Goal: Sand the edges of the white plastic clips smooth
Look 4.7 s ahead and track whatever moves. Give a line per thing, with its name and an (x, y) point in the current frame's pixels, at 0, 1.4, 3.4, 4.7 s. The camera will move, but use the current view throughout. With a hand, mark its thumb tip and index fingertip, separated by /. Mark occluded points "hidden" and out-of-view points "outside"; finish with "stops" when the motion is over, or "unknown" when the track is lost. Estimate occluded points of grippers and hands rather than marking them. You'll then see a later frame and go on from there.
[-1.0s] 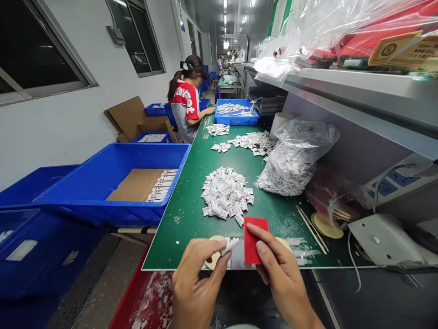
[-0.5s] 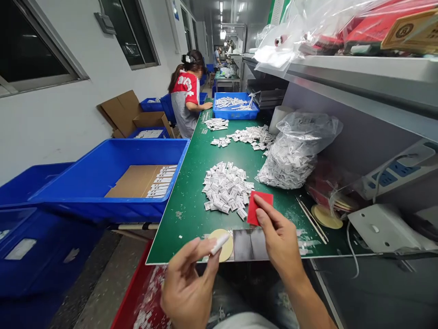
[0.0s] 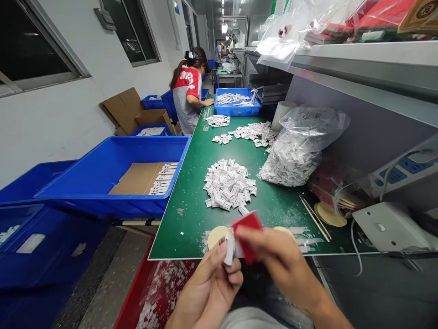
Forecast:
red sanding block: (248, 236) (264, 218) (313, 303) (320, 239)
white plastic clip: (229, 249) (242, 263) (248, 242) hidden
left hand: (226, 249)/(227, 242) (238, 264)/(232, 262) (249, 241)/(241, 229) (262, 162)/(257, 159)
right hand: (257, 265)/(239, 251) (250, 229)/(239, 215) (358, 315)/(285, 278) (322, 238)/(305, 232)

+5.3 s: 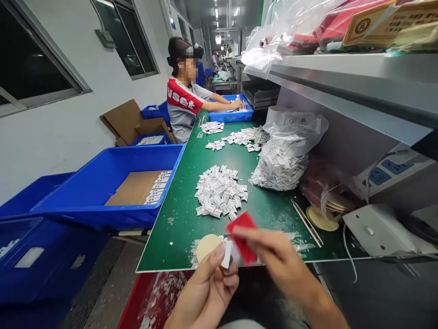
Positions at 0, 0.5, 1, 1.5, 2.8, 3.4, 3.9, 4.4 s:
red sanding block: (244, 237) (247, 256) (240, 272) (232, 248) (260, 260) (243, 237) (258, 250) outside
white plastic clip: (227, 253) (217, 246) (216, 267) (216, 263) (233, 278) (236, 286) (220, 270) (219, 274)
left hand: (225, 250)/(227, 248) (224, 251)/(203, 224) (227, 262)/(202, 246) (213, 267)/(182, 241) (230, 281)/(223, 280) (234, 291)/(227, 291) (210, 292)/(219, 283) (208, 294)/(219, 283)
right hand: (253, 268)/(235, 257) (249, 261)/(238, 248) (239, 251)/(228, 238) (243, 245)/(235, 228) (250, 253)/(240, 240) (231, 243)/(223, 228) (261, 257)/(244, 235) outside

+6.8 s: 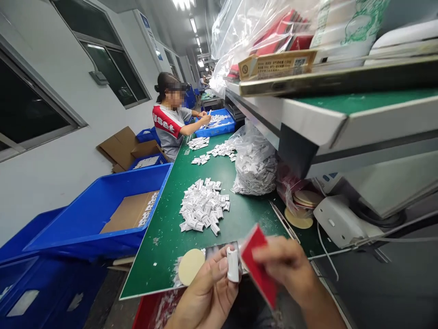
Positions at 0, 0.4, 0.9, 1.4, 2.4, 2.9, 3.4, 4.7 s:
red sanding block: (259, 266) (270, 238) (267, 246) (265, 255) (197, 248) (215, 225) (187, 280) (223, 246)
white plastic clip: (233, 264) (230, 130) hidden hidden hidden hidden hidden hidden
white plastic clip: hidden hidden hidden (212, 183) (185, 263) (171, 278) hidden (200, 282)
left hand: (229, 268)/(233, 254) (224, 131)/(224, 130) (227, 182)/(223, 178) (220, 183)/(219, 181) (187, 278)/(156, 263) (173, 275)/(154, 261) unknown
right hand: (255, 265)/(245, 257) (275, 234)/(269, 226) unknown

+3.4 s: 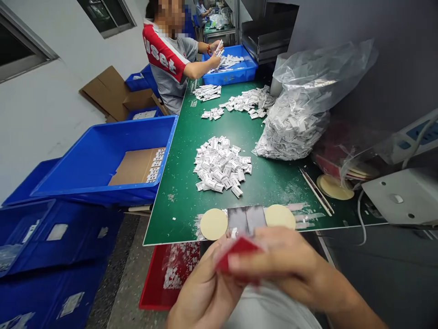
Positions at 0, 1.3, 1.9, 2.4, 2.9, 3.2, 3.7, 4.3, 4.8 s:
red sanding block: (238, 256) (284, 219) (251, 229) (270, 194) (263, 215) (263, 204) (277, 227) (276, 326) (281, 203)
white plastic clip: hidden (239, 248) (234, 257) (230, 267) (236, 263) (233, 253) (228, 259) (233, 256) (241, 255)
right hand: (261, 249)/(243, 238) (289, 219)/(275, 202) (255, 240)/(238, 216) (260, 216)/(251, 196) (257, 234)/(249, 221) (259, 225)/(250, 208) (284, 213)/(264, 205) outside (272, 200)/(265, 186)

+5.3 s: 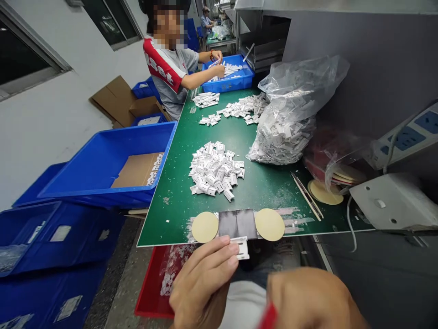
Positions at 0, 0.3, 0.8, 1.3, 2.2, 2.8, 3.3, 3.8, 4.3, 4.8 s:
red sanding block: (268, 317) (289, 237) (309, 232) (311, 233) (243, 250) (241, 189) (210, 266) (211, 250) (232, 189) (224, 239)
white plastic clip: (239, 249) (247, 253) hidden hidden hidden hidden hidden hidden hidden hidden
white plastic clip: hidden hidden hidden hidden (214, 218) (183, 239) (202, 244) (213, 270) (197, 296) (205, 265)
left hand: (230, 267)/(235, 262) (234, 280)/(246, 272) (278, 53)/(272, 41) (241, 148)/(238, 142) (210, 228)/(194, 213) (182, 242)/(153, 227) (200, 237)/(207, 238) (204, 259)/(209, 255) (193, 282)/(192, 275) (198, 272)/(195, 263)
right hand: outside (282, 238)/(270, 224) (326, 253)/(298, 209) (309, 228)/(293, 218) (243, 234)/(238, 205) (237, 196)/(233, 186) (218, 264)/(192, 256) (216, 224)/(207, 216) (230, 199)/(226, 193) (226, 247)/(216, 249)

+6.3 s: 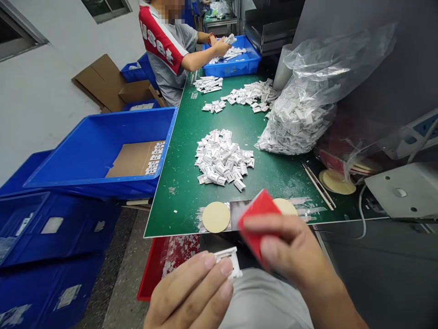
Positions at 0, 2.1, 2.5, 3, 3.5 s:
red sanding block: (261, 227) (329, 261) (334, 212) (318, 215) (306, 218)
white plastic clip: (228, 263) (290, 242) (328, 4) hidden hidden
left hand: (214, 290)/(229, 284) (288, 237)/(279, 221) (314, 4)/(301, 11) (241, 125)/(235, 121) (223, 127)/(218, 124)
right hand: (247, 235)/(234, 219) (327, 251)/(292, 234) (335, 217)/(308, 198) unknown

